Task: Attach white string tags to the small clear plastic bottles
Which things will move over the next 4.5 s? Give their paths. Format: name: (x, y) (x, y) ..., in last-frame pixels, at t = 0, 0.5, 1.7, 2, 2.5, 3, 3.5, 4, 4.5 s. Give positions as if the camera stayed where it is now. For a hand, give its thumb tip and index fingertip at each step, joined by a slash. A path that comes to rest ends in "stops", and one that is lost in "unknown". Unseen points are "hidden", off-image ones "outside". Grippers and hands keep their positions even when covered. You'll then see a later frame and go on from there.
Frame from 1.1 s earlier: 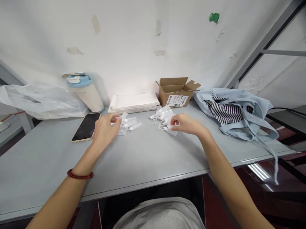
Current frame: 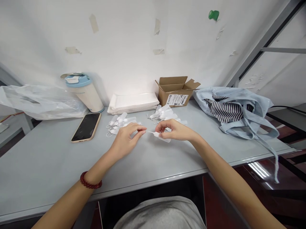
small clear plastic bottle with white cap: (162, 137) (162, 137) (156, 132) (157, 130) (156, 129) (156, 130) (156, 130) (156, 132) (136, 116)
left hand: (145, 131)/(147, 131) (150, 134)/(150, 134) (145, 129)/(145, 132) (146, 130)/(146, 130) (147, 131)/(147, 128) (146, 131)/(147, 134) (148, 132)/(148, 132) (146, 132)/(147, 136) (126, 119)/(127, 121)
right hand: (160, 136)/(157, 136) (159, 134)/(156, 136) (153, 135)/(151, 135) (154, 130)/(154, 136) (154, 129)/(156, 136) (154, 130)/(156, 137) (154, 130)/(155, 136) (153, 132)/(152, 137) (162, 118)/(160, 116)

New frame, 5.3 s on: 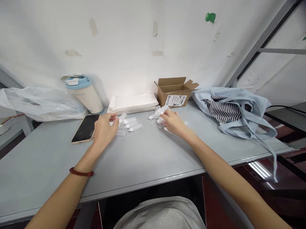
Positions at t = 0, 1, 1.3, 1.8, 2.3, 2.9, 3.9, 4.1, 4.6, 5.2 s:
small clear plastic bottle with white cap: (162, 110) (155, 122) (156, 122) (154, 125) (154, 128) (153, 132) (155, 126) (154, 127) (153, 129) (150, 127)
left hand: (118, 119)/(118, 117) (141, 129)/(142, 126) (141, 129)/(142, 133) (144, 132)/(145, 135) (143, 134)/(145, 137) (144, 137)/(145, 140) (145, 132)/(147, 134) (144, 133)/(147, 136) (144, 134)/(147, 138) (140, 130)/(141, 132)
right hand: (165, 121)/(160, 118) (155, 121)/(156, 120) (156, 121)/(156, 120) (153, 124)/(155, 123) (152, 128)/(154, 127) (149, 133)/(152, 132) (154, 121)/(155, 124) (152, 123)/(153, 127) stops

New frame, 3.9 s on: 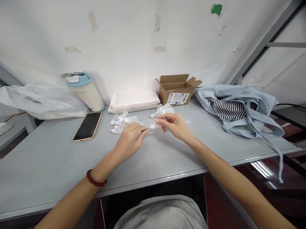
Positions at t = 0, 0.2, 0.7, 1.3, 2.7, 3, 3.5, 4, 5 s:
small clear plastic bottle with white cap: hidden hidden hidden hidden (158, 120) (157, 121) (157, 122) (156, 122) (153, 126)
left hand: (146, 130)/(148, 133) (145, 131)/(148, 134) (146, 133)/(149, 136) (142, 128)/(143, 131) (142, 129)/(144, 128) (144, 129)/(146, 130) stops

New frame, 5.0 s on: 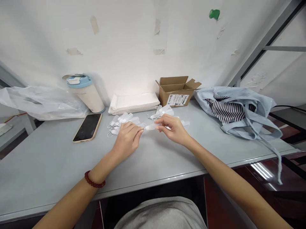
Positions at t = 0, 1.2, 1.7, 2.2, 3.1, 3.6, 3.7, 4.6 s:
small clear plastic bottle with white cap: (153, 127) (154, 127) (154, 128) (154, 127) (128, 114) hidden hidden hidden
left hand: (141, 130)/(145, 133) (143, 132)/(147, 134) (144, 133)/(147, 136) (145, 131)/(145, 134) (123, 117)/(122, 121) (126, 118)/(125, 120) (135, 122)/(135, 122) (141, 136)/(145, 134)
right hand: (156, 126)/(155, 126) (158, 124)/(156, 124) (157, 125)/(155, 126) (158, 124)/(156, 124) (169, 117)/(165, 112) (158, 120)/(154, 118) (161, 119)/(155, 117) (156, 120)/(152, 117)

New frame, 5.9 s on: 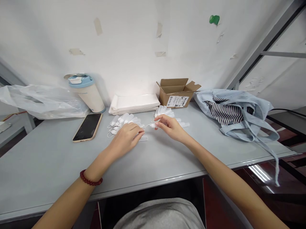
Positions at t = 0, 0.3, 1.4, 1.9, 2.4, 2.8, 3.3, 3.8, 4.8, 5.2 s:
small clear plastic bottle with white cap: (157, 125) (157, 125) (156, 129) (156, 129) (155, 130) (154, 131) (155, 129) (154, 131) (156, 129) (150, 130)
right hand: (156, 123)/(155, 123) (156, 123)/(155, 123) (155, 124)/(154, 128) (155, 124)/(155, 129) (153, 127)/(154, 131) (152, 128)/(152, 131) (153, 127)/(154, 130) (152, 127)/(153, 131) (154, 125)/(156, 129) (154, 125)/(155, 126)

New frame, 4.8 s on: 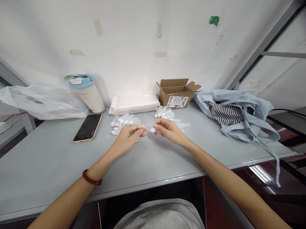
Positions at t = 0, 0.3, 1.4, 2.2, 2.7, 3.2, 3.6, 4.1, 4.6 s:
small clear plastic bottle with white cap: hidden hidden (173, 132) (172, 132) (167, 128) (162, 134) (161, 135) (159, 136) (158, 135)
left hand: (144, 129)/(147, 135) (142, 131)/(140, 136) (140, 137)/(141, 134) (142, 132)/(142, 132) (144, 133)/(144, 130) (146, 129)/(148, 132) (149, 131)/(149, 135) (149, 132)/(151, 136) (148, 132)/(148, 139)
right hand: (154, 125)/(156, 129) (154, 125)/(155, 126) (172, 115)/(168, 117) (170, 134)/(169, 132) (165, 129)/(163, 128) (160, 136)/(158, 133) (158, 136)/(155, 134) (156, 138)/(154, 136) (154, 136)/(155, 135)

